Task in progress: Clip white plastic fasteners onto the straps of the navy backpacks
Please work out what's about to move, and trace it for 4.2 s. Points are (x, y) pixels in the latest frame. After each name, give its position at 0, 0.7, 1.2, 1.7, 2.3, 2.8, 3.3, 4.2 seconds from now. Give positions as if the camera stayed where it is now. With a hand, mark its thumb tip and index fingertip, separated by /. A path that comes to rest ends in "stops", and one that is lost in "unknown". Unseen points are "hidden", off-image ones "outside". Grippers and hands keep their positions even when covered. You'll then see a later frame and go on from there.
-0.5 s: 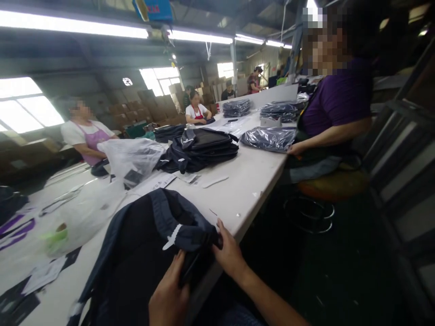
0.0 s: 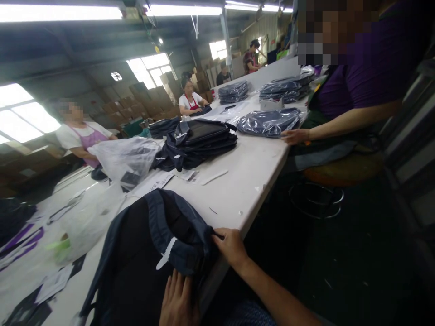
navy backpack: (150, 258) (145, 271) (138, 277) (124, 286) (140, 254) (146, 229) (164, 132) (188, 124)
left hand: (185, 294)/(190, 265) (201, 311)/(203, 283) outside outside/(98, 300) (127, 307)/(115, 282) unknown
right hand: (212, 236)/(206, 234) (184, 272)/(175, 253) (183, 261)/(180, 254) (163, 256)/(156, 245) (180, 242)/(168, 227) (187, 227)/(185, 216) (191, 115)/(197, 115) (200, 114)/(201, 112)

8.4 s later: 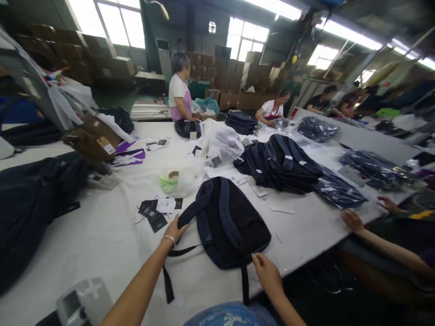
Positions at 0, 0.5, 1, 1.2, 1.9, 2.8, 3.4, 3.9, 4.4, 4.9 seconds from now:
navy backpack: (230, 222) (233, 222) (239, 217) (249, 215) (247, 217) (237, 216) (237, 216) (234, 216) (230, 215) (229, 213)
left hand: (185, 224)/(180, 216) (223, 248)/(226, 238) (239, 252)/(231, 248) (234, 229)/(230, 225) (224, 211)/(218, 209) (216, 221)/(212, 219) (210, 223)/(212, 220) (215, 226)/(217, 224) (220, 224)/(221, 221) (217, 227)/(221, 238)

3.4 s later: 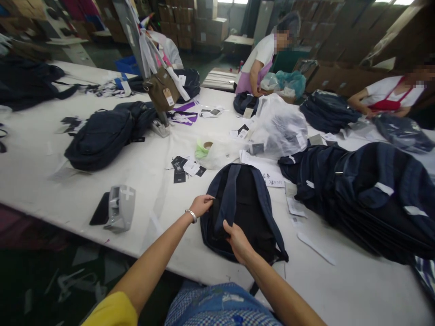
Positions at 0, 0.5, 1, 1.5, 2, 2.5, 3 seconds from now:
navy backpack: (241, 213) (239, 211) (236, 208) (234, 204) (234, 205) (239, 208) (244, 217)
left hand: (213, 202)/(217, 201) (217, 208)/(221, 207) (222, 209)/(226, 207) (216, 209)/(215, 221) (226, 207)/(226, 215) (222, 212)/(221, 214) (232, 224)/(229, 224)
right hand: (224, 219)/(218, 218) (219, 223)/(214, 222) (214, 222)/(210, 221) (218, 223)/(213, 224) (213, 226)/(208, 231) (214, 238)/(209, 234) (219, 252)/(218, 257)

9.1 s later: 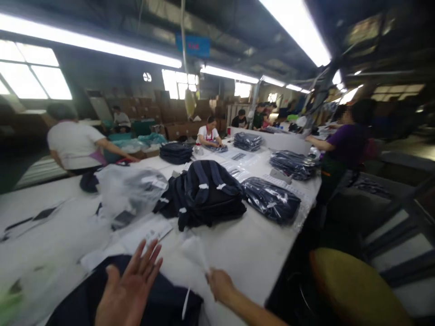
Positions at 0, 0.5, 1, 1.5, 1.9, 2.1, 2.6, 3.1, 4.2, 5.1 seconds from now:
navy backpack: (129, 299) (129, 299) outside outside outside outside outside outside outside outside
white plastic fastener: hidden (202, 259) (203, 276) outside outside outside outside outside outside hidden
left hand: (117, 264)/(147, 242) outside outside outside outside outside outside outside outside outside

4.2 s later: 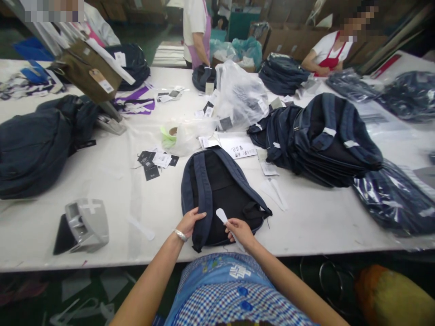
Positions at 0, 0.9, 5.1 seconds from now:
left hand: (208, 215)/(208, 210) (203, 214)/(197, 203) unknown
right hand: (223, 223)/(224, 226) (203, 217)/(201, 217) unknown

